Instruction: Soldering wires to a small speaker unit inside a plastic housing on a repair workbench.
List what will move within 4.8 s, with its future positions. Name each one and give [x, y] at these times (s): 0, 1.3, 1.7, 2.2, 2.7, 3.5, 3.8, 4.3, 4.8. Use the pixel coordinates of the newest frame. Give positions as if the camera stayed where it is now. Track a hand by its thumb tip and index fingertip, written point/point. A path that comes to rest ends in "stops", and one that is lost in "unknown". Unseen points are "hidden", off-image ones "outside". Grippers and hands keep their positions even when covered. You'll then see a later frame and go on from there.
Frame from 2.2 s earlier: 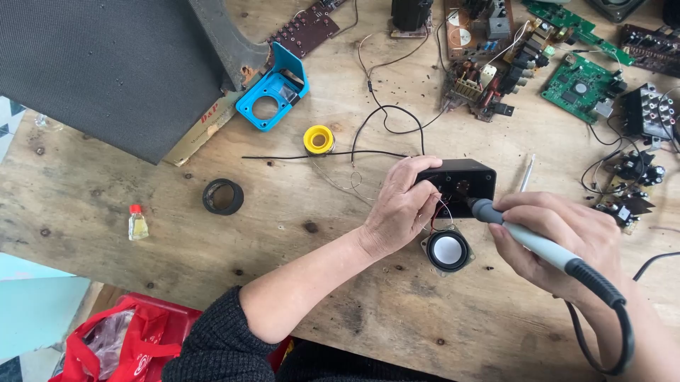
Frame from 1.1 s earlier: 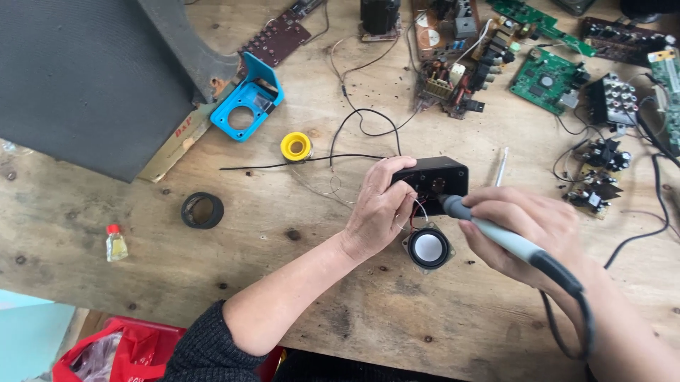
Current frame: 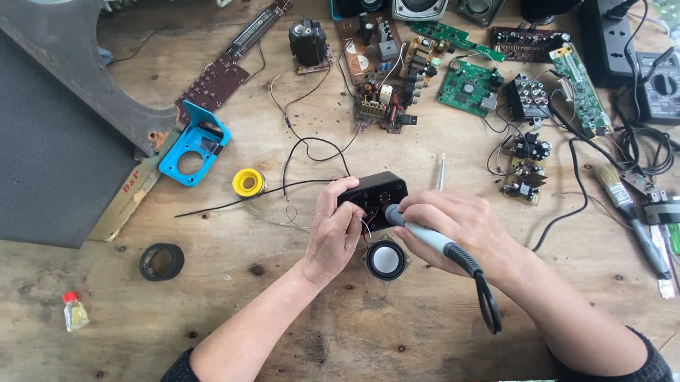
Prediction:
grey and pale blue soldering iron: [423, 233] [431, 226] [431, 218] [429, 215] [453, 248] [445, 250] stops
right hand: [401, 223]/[404, 222] [403, 233]/[405, 212] [404, 226]/[400, 208] [400, 222]/[396, 205] [421, 245]/[425, 229] [416, 246]/[418, 232] stops

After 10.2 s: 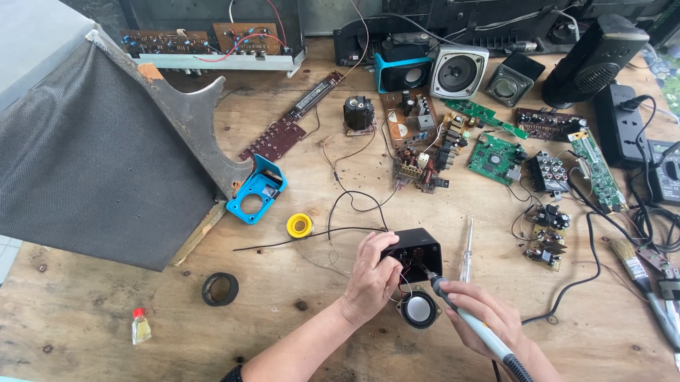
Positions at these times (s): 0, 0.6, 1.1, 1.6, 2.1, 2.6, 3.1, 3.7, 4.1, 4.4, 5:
right hand: [447, 312]/[450, 296] [447, 313]/[449, 297] [448, 312]/[452, 297] [447, 312]/[450, 297] [445, 310]/[448, 295] [455, 312]/[460, 298] [450, 309]/[455, 295] [460, 310]/[466, 297] [457, 309]/[461, 295] [463, 306]/[467, 298] [457, 306]/[461, 296]

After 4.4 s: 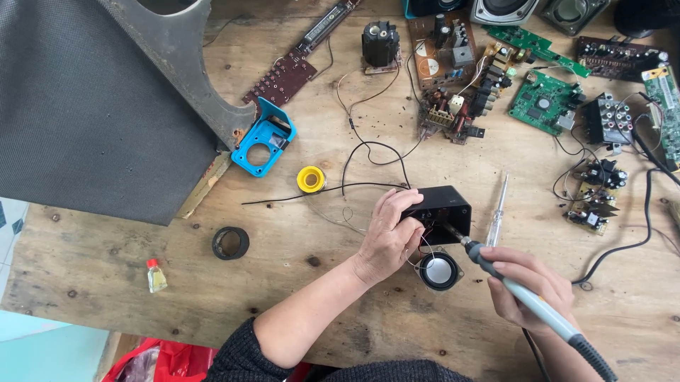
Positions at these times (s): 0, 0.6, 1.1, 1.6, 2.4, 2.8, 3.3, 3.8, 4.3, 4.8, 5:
grey and pale blue soldering iron: [520, 291] [512, 288] [520, 291] [537, 277] [537, 273] [538, 273] [533, 277] [535, 276] [524, 278] [536, 278] [525, 278]
right hand: [492, 276]/[497, 268] [484, 275]/[490, 264] [490, 275]/[497, 268] [509, 263]/[514, 256] [509, 262]/[516, 252] [511, 261]/[518, 251] [506, 266]/[514, 257] [509, 266]/[516, 255] [496, 263]/[505, 258] [511, 268]/[517, 258] [498, 265]/[506, 258]

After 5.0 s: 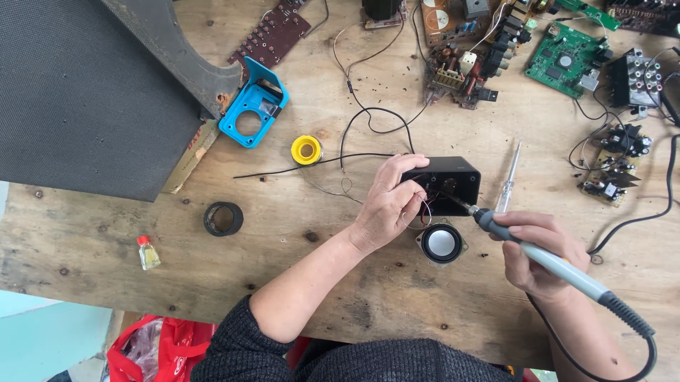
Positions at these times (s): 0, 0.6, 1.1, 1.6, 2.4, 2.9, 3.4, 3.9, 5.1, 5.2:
black plastic speaker housing: [442, 186] [442, 186] [443, 185] [442, 185] [442, 186] [443, 185] [443, 185] [442, 185] [453, 179] [458, 173]
left hand: [422, 192]/[420, 197] [421, 192]/[421, 197] [422, 192]/[420, 197] [421, 190]/[419, 197] [422, 191]/[421, 198] [421, 190]/[420, 197] [421, 191]/[421, 198] [420, 189]/[420, 198] [433, 184]/[428, 189] [438, 175]/[432, 181]

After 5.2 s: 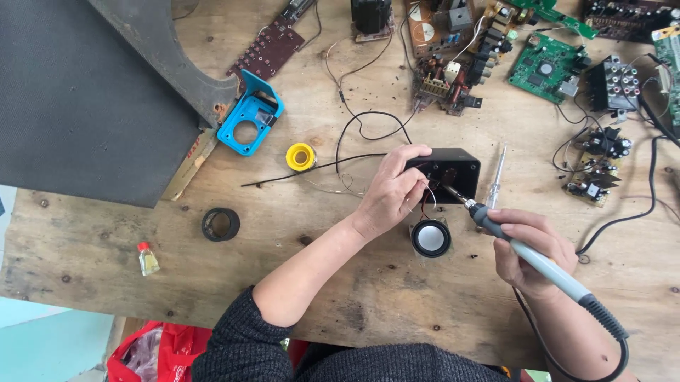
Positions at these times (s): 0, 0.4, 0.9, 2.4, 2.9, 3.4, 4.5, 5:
grey and pale blue soldering iron: [527, 254] [525, 239] [533, 247] [524, 246] [520, 246] [534, 250] [523, 243] [524, 243]
right hand: [499, 240]/[508, 230] [498, 226]/[507, 219] [508, 233]/[518, 225] [497, 231]/[506, 223] [492, 231]/[500, 221] [509, 235]/[519, 227] [495, 231]/[505, 221] [496, 230]/[506, 220]

